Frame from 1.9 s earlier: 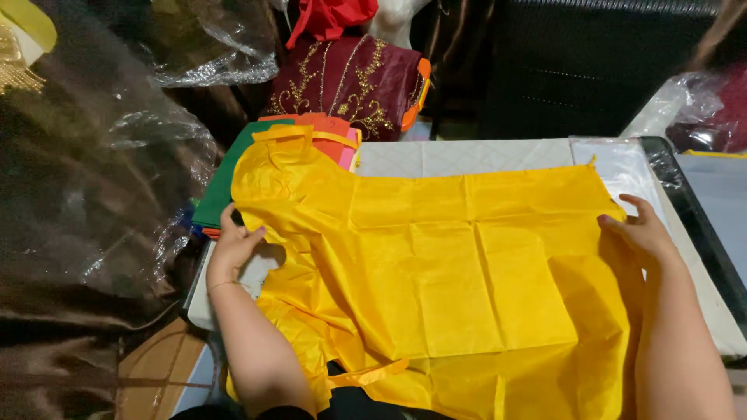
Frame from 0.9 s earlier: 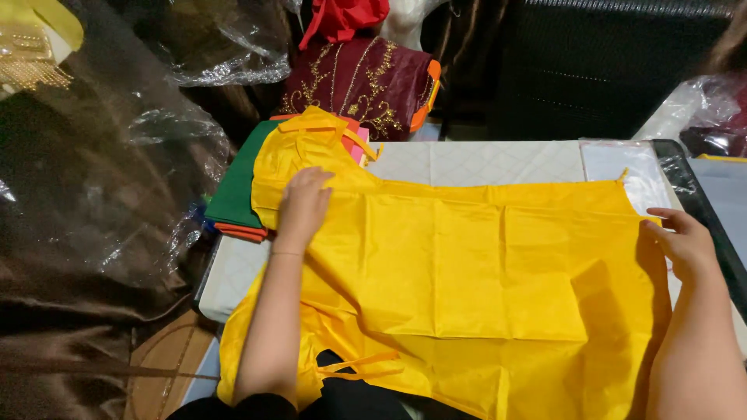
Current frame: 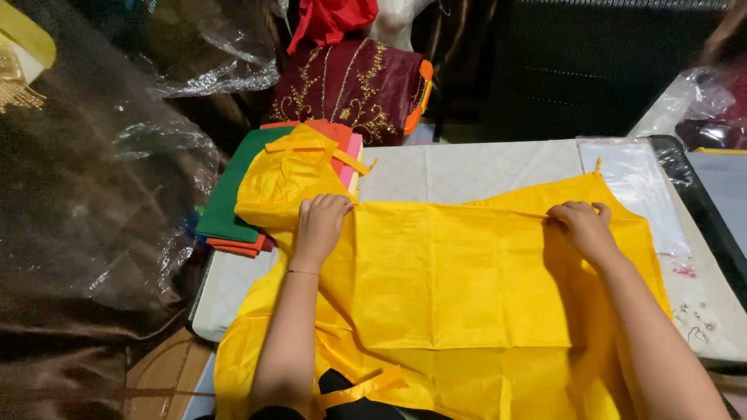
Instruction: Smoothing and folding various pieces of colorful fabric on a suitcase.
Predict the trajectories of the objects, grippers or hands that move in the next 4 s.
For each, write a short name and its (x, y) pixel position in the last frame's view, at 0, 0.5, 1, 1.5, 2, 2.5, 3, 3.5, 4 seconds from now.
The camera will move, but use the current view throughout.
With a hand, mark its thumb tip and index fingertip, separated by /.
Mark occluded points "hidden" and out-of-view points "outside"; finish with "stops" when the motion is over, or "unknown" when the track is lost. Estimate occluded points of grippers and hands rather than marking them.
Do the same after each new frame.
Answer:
yellow satin garment: (444, 292) (453, 295) (423, 144) (456, 186) (473, 222) (479, 234) (497, 234) (527, 236) (520, 231)
left hand: (350, 208)/(348, 207) (291, 225)/(298, 216) (233, 57)/(233, 36) (280, 256)/(283, 240) (298, 300)/(320, 277) (286, 284)/(260, 265) (295, 278)/(285, 259) (389, 273)/(376, 247) (338, 220)/(358, 224)
right hand: (552, 226)/(549, 216) (591, 233)/(614, 216) (713, 51)/(695, 44) (626, 244)/(611, 228) (644, 272)/(631, 262) (548, 274)/(535, 250) (499, 300)/(499, 260) (365, 318)/(393, 252) (413, 304)/(422, 263)

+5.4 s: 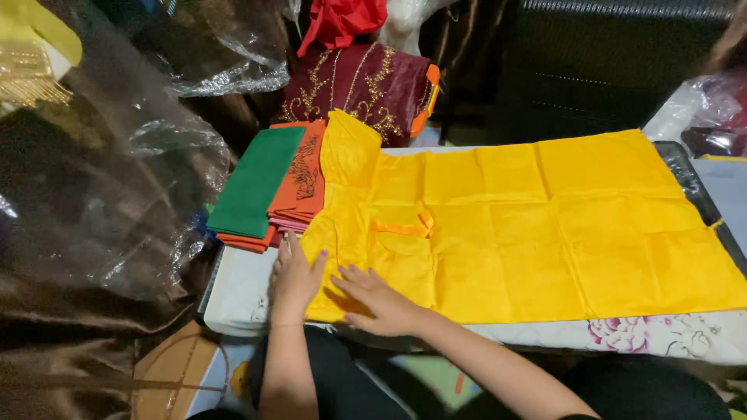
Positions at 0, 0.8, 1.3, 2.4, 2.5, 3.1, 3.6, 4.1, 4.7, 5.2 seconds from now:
yellow satin garment: (502, 233) (501, 241) (494, 235) (487, 224) (488, 231) (487, 252) (493, 250) (485, 248) (489, 261) (486, 265)
left hand: (325, 254)/(293, 233) (292, 261)/(272, 232) (443, 259)/(448, 235) (472, 249)/(469, 228) (470, 249)/(466, 230) (462, 259)/(451, 258) (449, 250)/(442, 240) (448, 207)/(431, 181) (358, 233)/(355, 231) (375, 279)/(364, 270)
right hand: (351, 317)/(336, 279) (531, 275)/(541, 250) (489, 246)/(485, 222) (483, 159)/(483, 157) (490, 170)/(487, 168) (487, 277)/(472, 255) (485, 270)/(476, 249) (488, 271)/(477, 253) (489, 268)/(481, 250) (508, 274)/(502, 258)

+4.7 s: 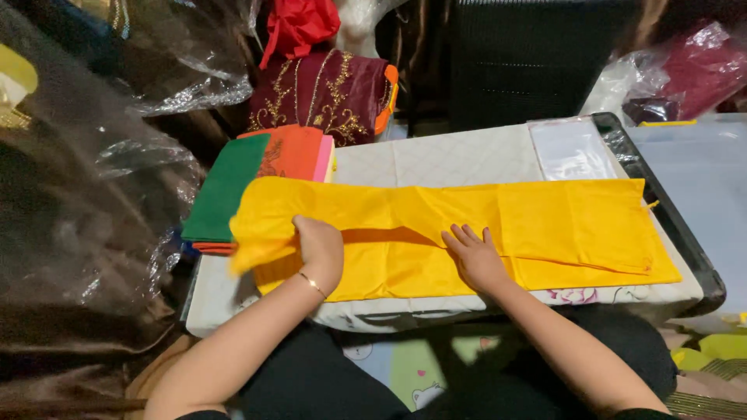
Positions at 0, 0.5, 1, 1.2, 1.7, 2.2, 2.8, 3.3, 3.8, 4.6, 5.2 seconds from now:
left hand: (319, 230)/(318, 229) (343, 273)/(332, 266) (397, 230)/(382, 211) (397, 233)/(376, 212) (502, 238)/(495, 215) (499, 240)/(489, 217) (407, 224)/(397, 205) (344, 222)/(336, 205) (432, 249)/(425, 228) (472, 259)/(465, 233) (471, 258)/(466, 235)
right hand: (450, 250)/(441, 234) (468, 253)/(462, 239) (560, 250)/(550, 221) (613, 255)/(611, 234) (509, 234)/(508, 212) (575, 197)/(588, 184) (452, 222)/(453, 203) (451, 224)/(453, 206) (489, 213)/(495, 195) (560, 227)/(568, 204) (641, 252)/(652, 245)

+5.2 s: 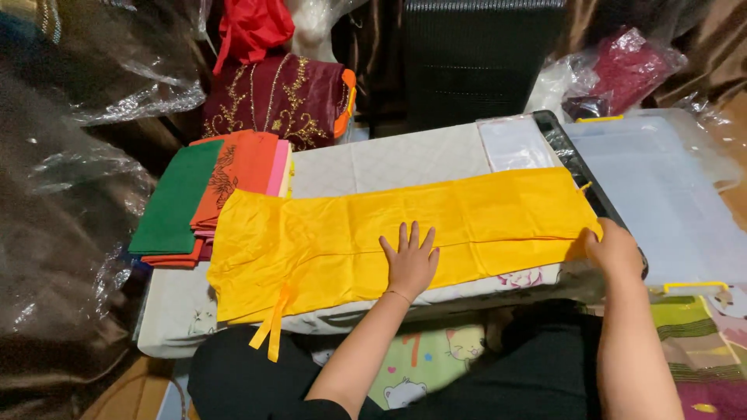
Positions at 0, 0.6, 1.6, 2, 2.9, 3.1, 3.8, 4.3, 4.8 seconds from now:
yellow satin garment: (403, 239) (393, 241) (392, 234) (401, 236) (404, 225) (403, 224) (369, 264) (379, 245) (380, 241)
left hand: (437, 250)/(431, 228) (509, 269)/(495, 234) (530, 196)/(519, 186) (516, 276)/(500, 229) (294, 275)/(297, 253) (288, 265)/(290, 250) (216, 252)/(220, 248) (328, 210)/(326, 193) (386, 257)/(372, 228)
right hand: (590, 233)/(599, 226) (582, 222)/(618, 226) (551, 223)/(556, 207) (572, 206)/(583, 206) (574, 202)/(578, 193) (573, 200)/(577, 193) (629, 202)/(640, 185) (528, 188)/(549, 172) (522, 218)/(537, 199)

